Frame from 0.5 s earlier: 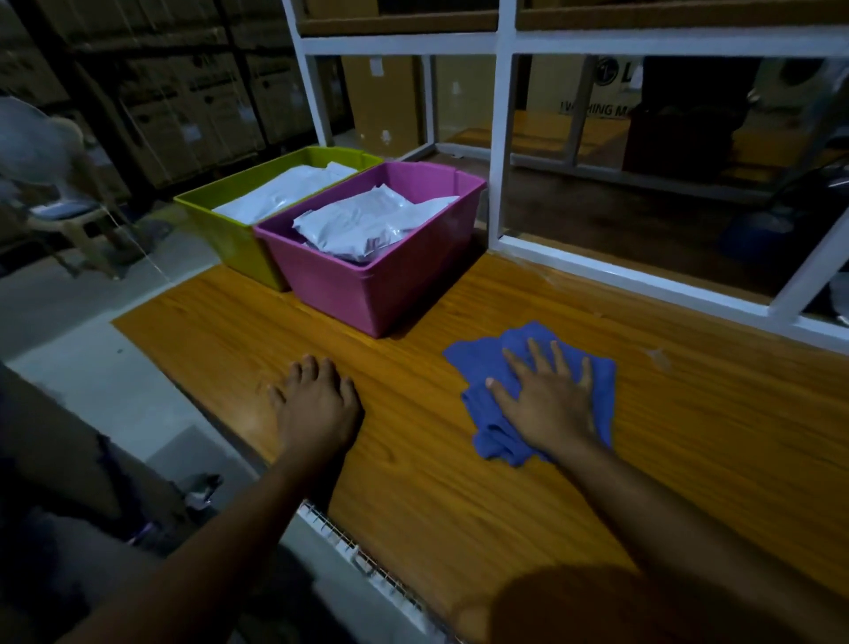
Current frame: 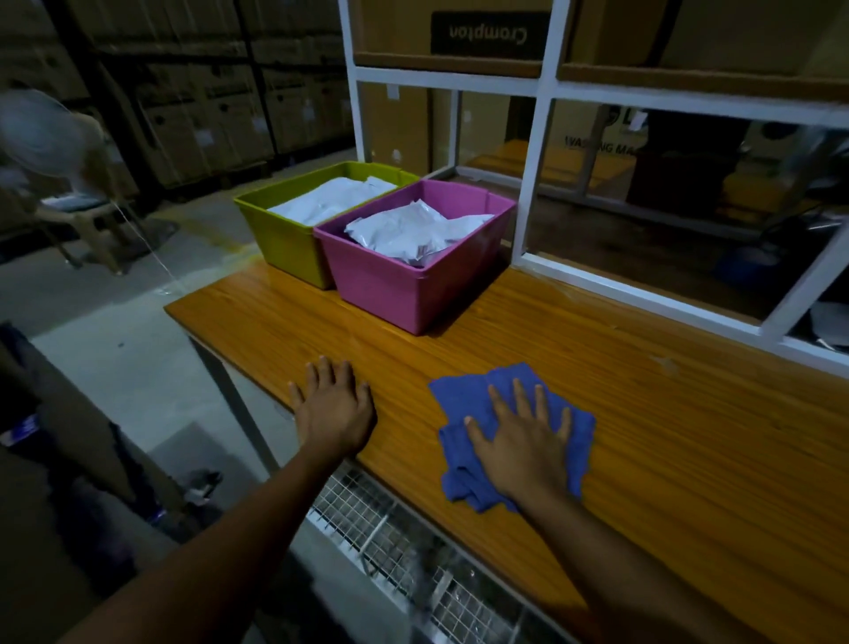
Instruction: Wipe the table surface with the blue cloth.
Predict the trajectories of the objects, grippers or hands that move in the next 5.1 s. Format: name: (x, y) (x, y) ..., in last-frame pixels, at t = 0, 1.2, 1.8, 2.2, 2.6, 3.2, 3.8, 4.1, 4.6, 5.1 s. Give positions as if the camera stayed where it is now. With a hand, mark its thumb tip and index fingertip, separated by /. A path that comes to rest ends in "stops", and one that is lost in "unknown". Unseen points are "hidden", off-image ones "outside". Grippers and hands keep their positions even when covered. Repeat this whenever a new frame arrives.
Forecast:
blue cloth: (511, 436) (363, 380) (257, 311) (224, 298) (243, 323) (400, 403) (510, 467) (659, 585) outside outside
left hand: (368, 379)/(346, 357) (250, 330)/(232, 326) (161, 290)/(192, 295) (127, 293)/(161, 296) (134, 298)/(165, 303) (319, 361)/(307, 349) (425, 407)/(408, 376) (507, 494)/(482, 433) outside outside
right hand: (468, 418)/(494, 384) (330, 371)/(334, 338) (228, 299)/(235, 286) (181, 299)/(202, 276) (203, 330)/(219, 300) (356, 413)/(366, 366) (462, 470)/(477, 416) (612, 581)/(618, 512) outside outside

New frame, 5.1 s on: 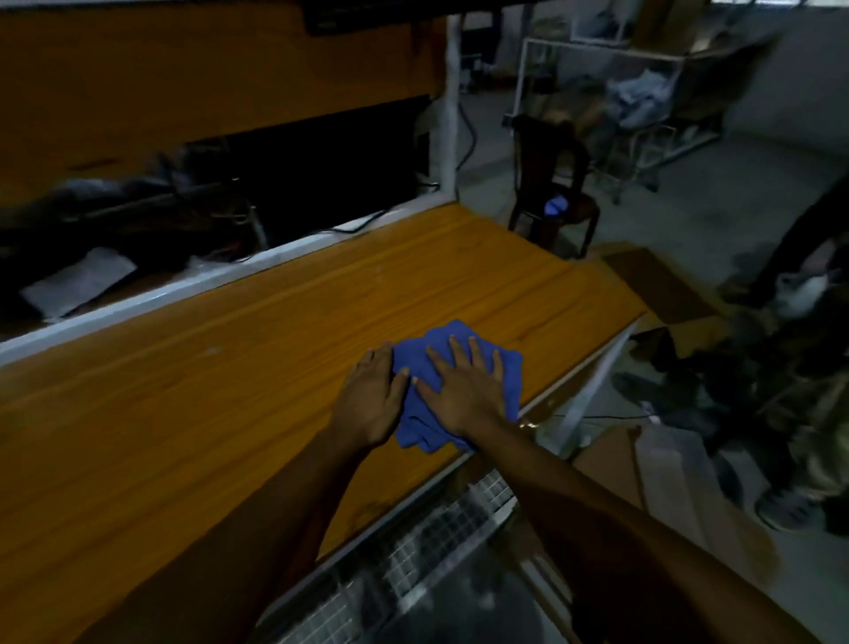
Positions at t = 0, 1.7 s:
blue cloth: (455, 385) (672, 478)
right hand: (414, 379)/(432, 341) (691, 463)/(694, 460)

